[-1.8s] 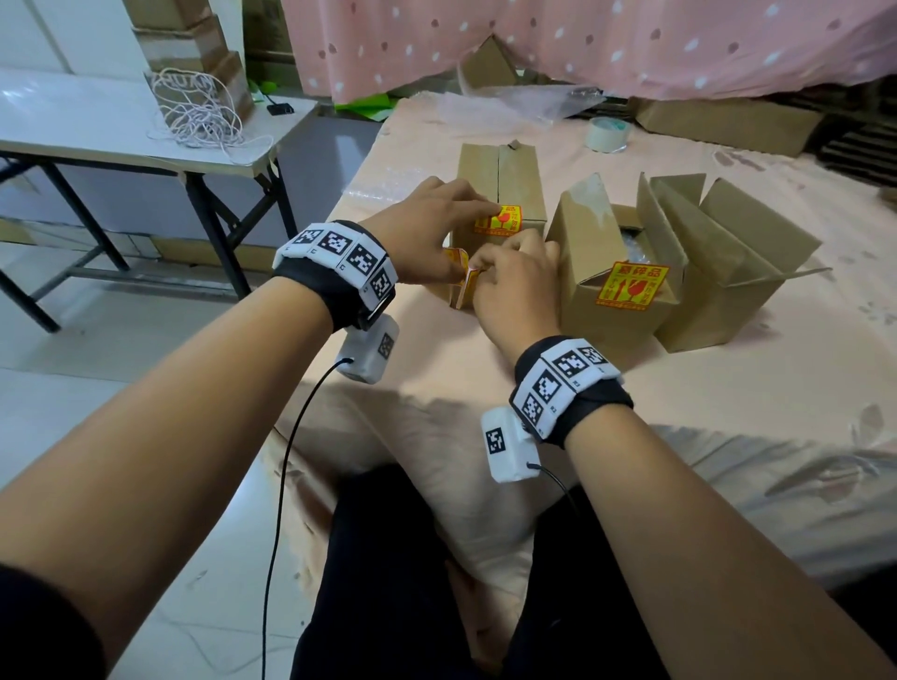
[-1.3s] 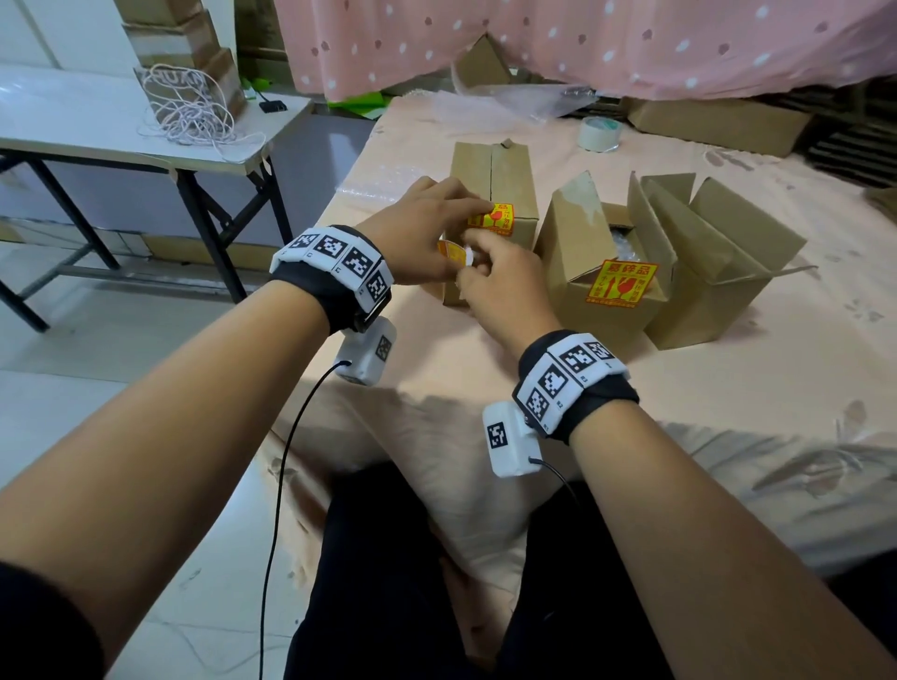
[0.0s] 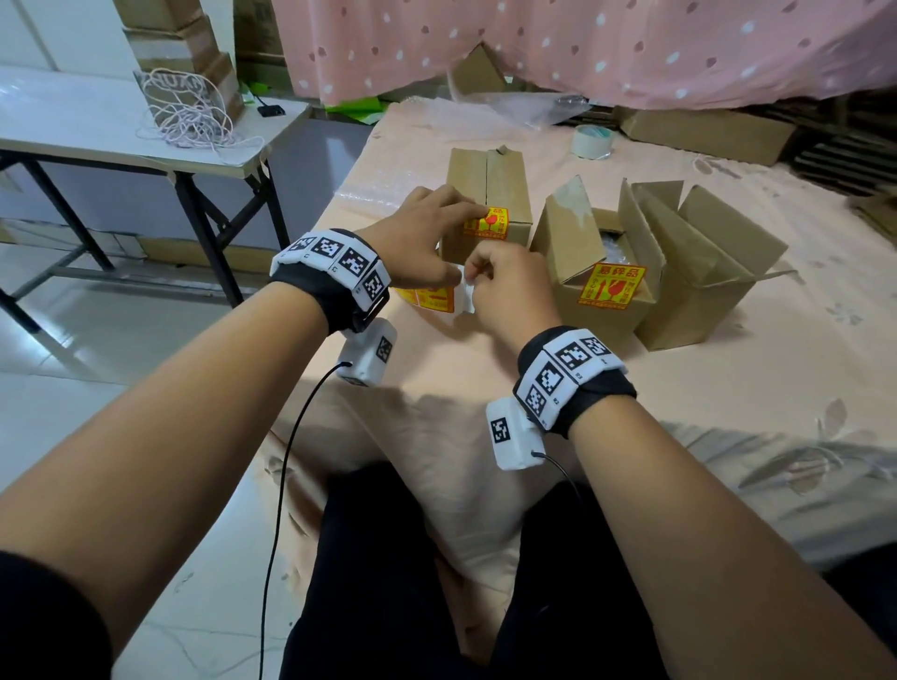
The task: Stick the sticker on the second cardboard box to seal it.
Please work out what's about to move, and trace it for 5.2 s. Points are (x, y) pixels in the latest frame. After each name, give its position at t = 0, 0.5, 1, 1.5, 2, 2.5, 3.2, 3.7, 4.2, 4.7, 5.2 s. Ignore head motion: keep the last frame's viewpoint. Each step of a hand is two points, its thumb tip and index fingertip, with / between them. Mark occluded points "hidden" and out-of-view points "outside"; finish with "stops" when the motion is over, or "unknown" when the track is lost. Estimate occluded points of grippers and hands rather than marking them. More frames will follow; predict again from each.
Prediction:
yellow fragile sticker: (464, 292) (462, 295) (464, 309) (464, 296) (497, 181) (501, 136) (499, 187) (491, 189) stops
left hand: (458, 274)/(481, 208) (448, 281)/(481, 210) (470, 297)/(480, 207) (448, 297)/(475, 210) (470, 300)/(474, 220) (491, 217)/(489, 210) stops
right hand: (487, 275)/(468, 280) (492, 281)/(467, 291) (475, 290)/(463, 294) (494, 275)/(473, 288) (541, 192)/(504, 173) (516, 140)/(514, 133) (508, 179)/(498, 175) (500, 177)/(496, 180) (496, 184)/(485, 179) (494, 181)/(484, 183) (493, 185)/(489, 190)

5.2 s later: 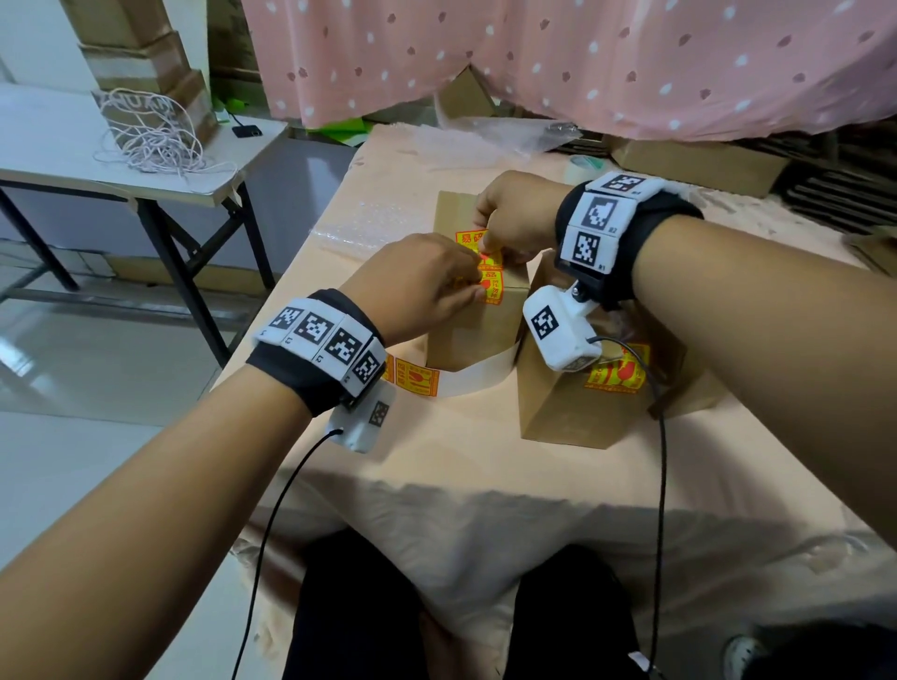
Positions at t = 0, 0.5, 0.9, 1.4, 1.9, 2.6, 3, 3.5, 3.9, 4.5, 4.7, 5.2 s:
yellow fragile sticker: (478, 247) (491, 261) (489, 255) (485, 247) (478, 247) (479, 265) (480, 260) stops
roll of yellow stickers: hidden hidden (403, 337) (403, 337) (403, 337) (403, 337) (403, 337) (403, 337) (403, 337) (403, 337) (401, 327) (397, 300)
left hand: (485, 288)/(471, 287) (486, 286)/(477, 274) (481, 291)/(471, 270) (466, 291)/(475, 261) (474, 302)/(468, 271) (473, 288)/(474, 241) (475, 292)/(472, 237) (473, 285)/(474, 241) (469, 294)/(463, 225) (461, 297)/(450, 257) (449, 337)/(436, 335) (413, 376)/(426, 379)
right hand: (486, 241)/(481, 245) (492, 243)/(491, 228) (490, 275)/(489, 268) (487, 301)/(492, 249) (474, 304)/(490, 245) (485, 287)/(490, 252) (479, 296)/(484, 250) (492, 270)/(495, 266) (481, 291)/(498, 238) (500, 306)/(486, 301) (484, 338)/(468, 342) (466, 391)/(446, 384)

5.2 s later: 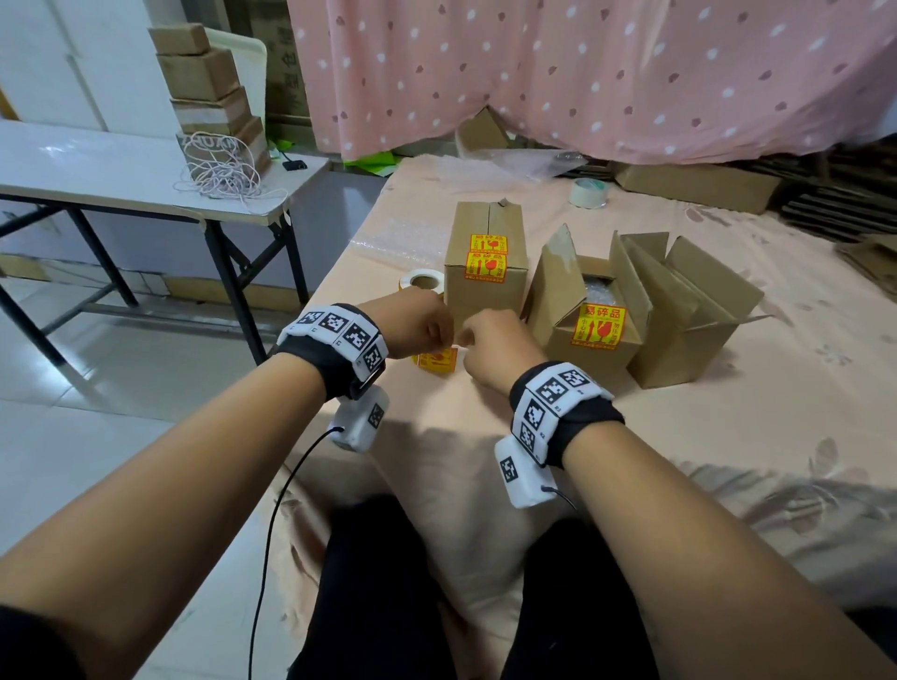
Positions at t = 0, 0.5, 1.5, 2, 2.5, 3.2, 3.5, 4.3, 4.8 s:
yellow fragile sticker: (439, 360) (438, 349) (430, 351) (425, 351) (424, 350) (420, 350) (425, 346) (459, 349) (451, 350)
left hand: (434, 343)/(444, 347) (434, 337)/(441, 330) (443, 323)/(438, 311) (432, 315)/(430, 307) (423, 309)/(428, 314) (427, 309)/(429, 313) (432, 310)/(434, 312) (437, 338)/(440, 330) (429, 331)/(446, 326)
right hand: (476, 353)/(460, 349) (458, 339)/(456, 326) (449, 342)/(446, 334) (438, 349)/(439, 344) (444, 351)/(444, 360) (437, 359)/(435, 362) (448, 365)/(440, 368) (469, 347)/(460, 343) (474, 362)/(471, 363)

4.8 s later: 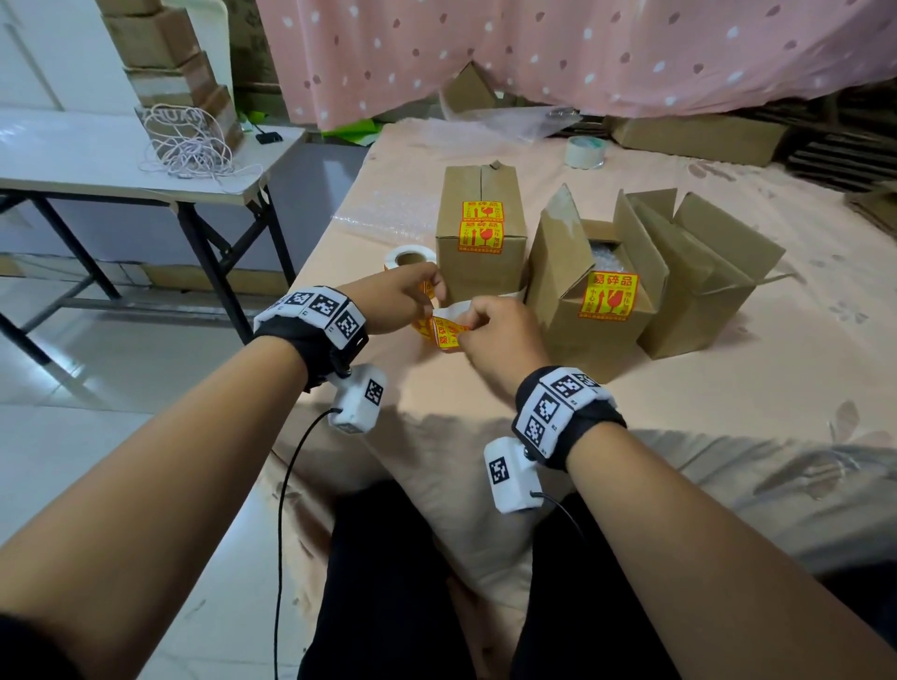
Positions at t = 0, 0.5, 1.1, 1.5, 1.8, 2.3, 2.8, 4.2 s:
yellow fragile sticker: (448, 329) (466, 245) (688, 193) (627, 205) (649, 197) (689, 212) (642, 236) (639, 243)
small cardboard box with fragile label: (593, 290) (593, 290) (598, 310) stops
left hand: (424, 310)/(441, 304) (450, 277)/(448, 280) (591, 259)/(613, 238) (583, 249)/(598, 254) (590, 270)/(606, 273) (587, 284)/(591, 262) (584, 287)/(581, 252) (608, 292)/(595, 234)
right hand: (473, 341)/(470, 342) (473, 255)/(479, 258) (696, 196)/(693, 195) (642, 202)/(642, 195) (667, 196)/(660, 195) (705, 219)/(695, 208) (653, 234)/(647, 237) (648, 240)/(642, 239)

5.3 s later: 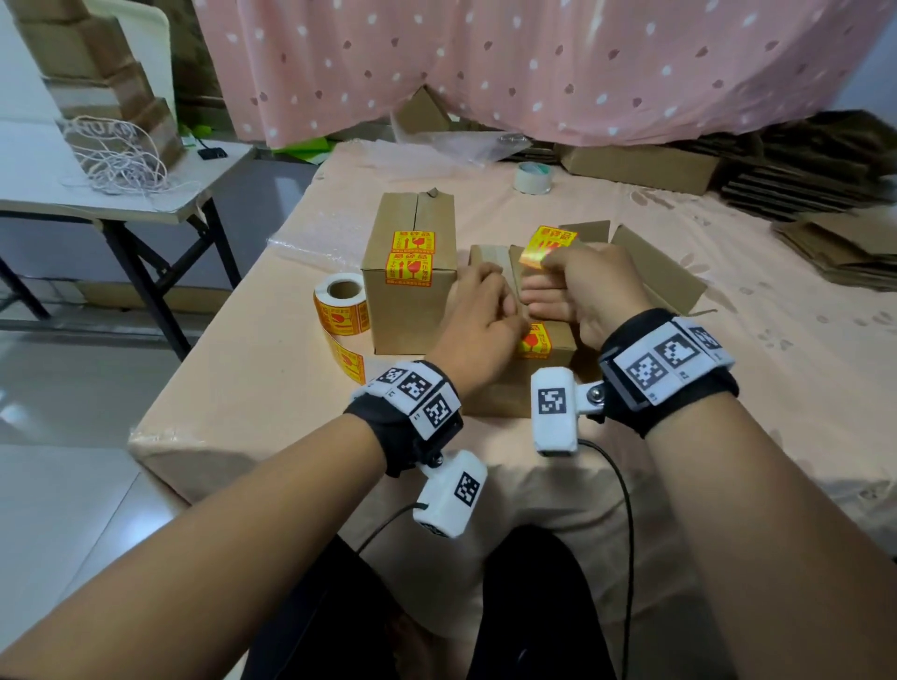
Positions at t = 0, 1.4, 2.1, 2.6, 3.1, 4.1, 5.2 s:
yellow fragile sticker: (548, 247) (515, 246) (519, 241) (508, 247) (510, 251) hidden (512, 256)
small cardboard box with fragile label: (521, 336) (514, 334) (510, 339) stops
left hand: (522, 319)/(510, 320) (524, 317)/(541, 311) (537, 323)/(523, 271) (543, 327)/(514, 265) (539, 333)/(500, 267) (543, 329)/(507, 251) (556, 328)/(501, 275)
right hand: (543, 260)/(536, 265) (526, 250)/(532, 254) (524, 254)/(533, 248) (515, 252)/(530, 248) (525, 247)/(531, 234) (513, 258)/(509, 263) (540, 257)/(545, 260)

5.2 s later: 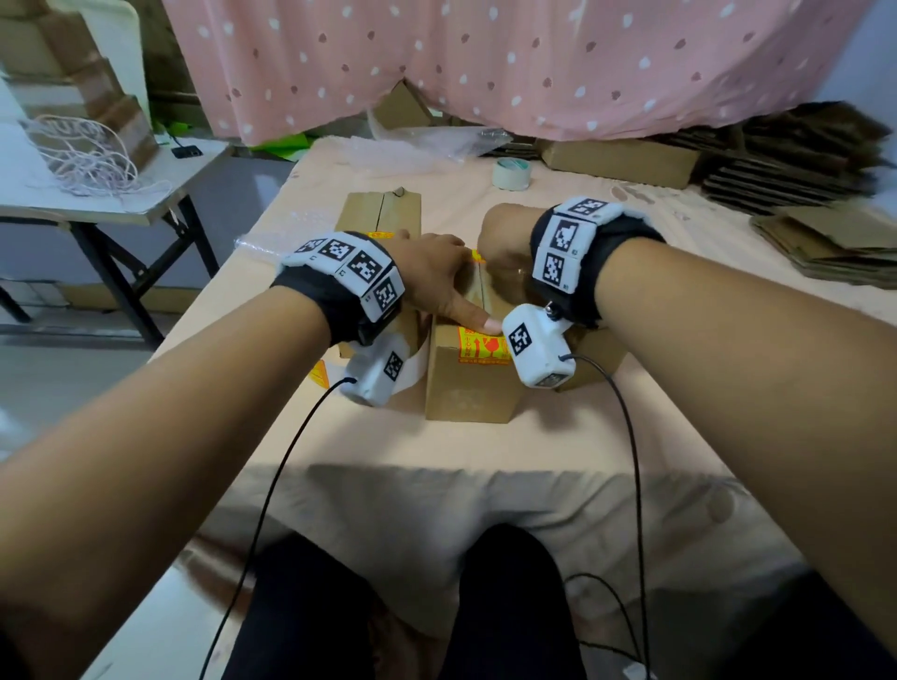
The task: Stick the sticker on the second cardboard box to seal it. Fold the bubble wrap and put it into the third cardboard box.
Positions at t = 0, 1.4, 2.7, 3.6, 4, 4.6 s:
small cardboard box with fragile label: (474, 339) (476, 339) (487, 300) stops
bubble wrap sheet: (285, 236) (285, 236) (285, 236) (276, 229) (272, 226) (260, 55)
left hand: (511, 331)/(465, 276) (498, 330)/(471, 264) (302, 288)/(285, 238) unknown
right hand: (501, 258)/(508, 260) (539, 314)/(532, 306) (335, 275)/(331, 285) (263, 248)/(255, 259) (269, 236)/(270, 247) (261, 144)/(328, 51)

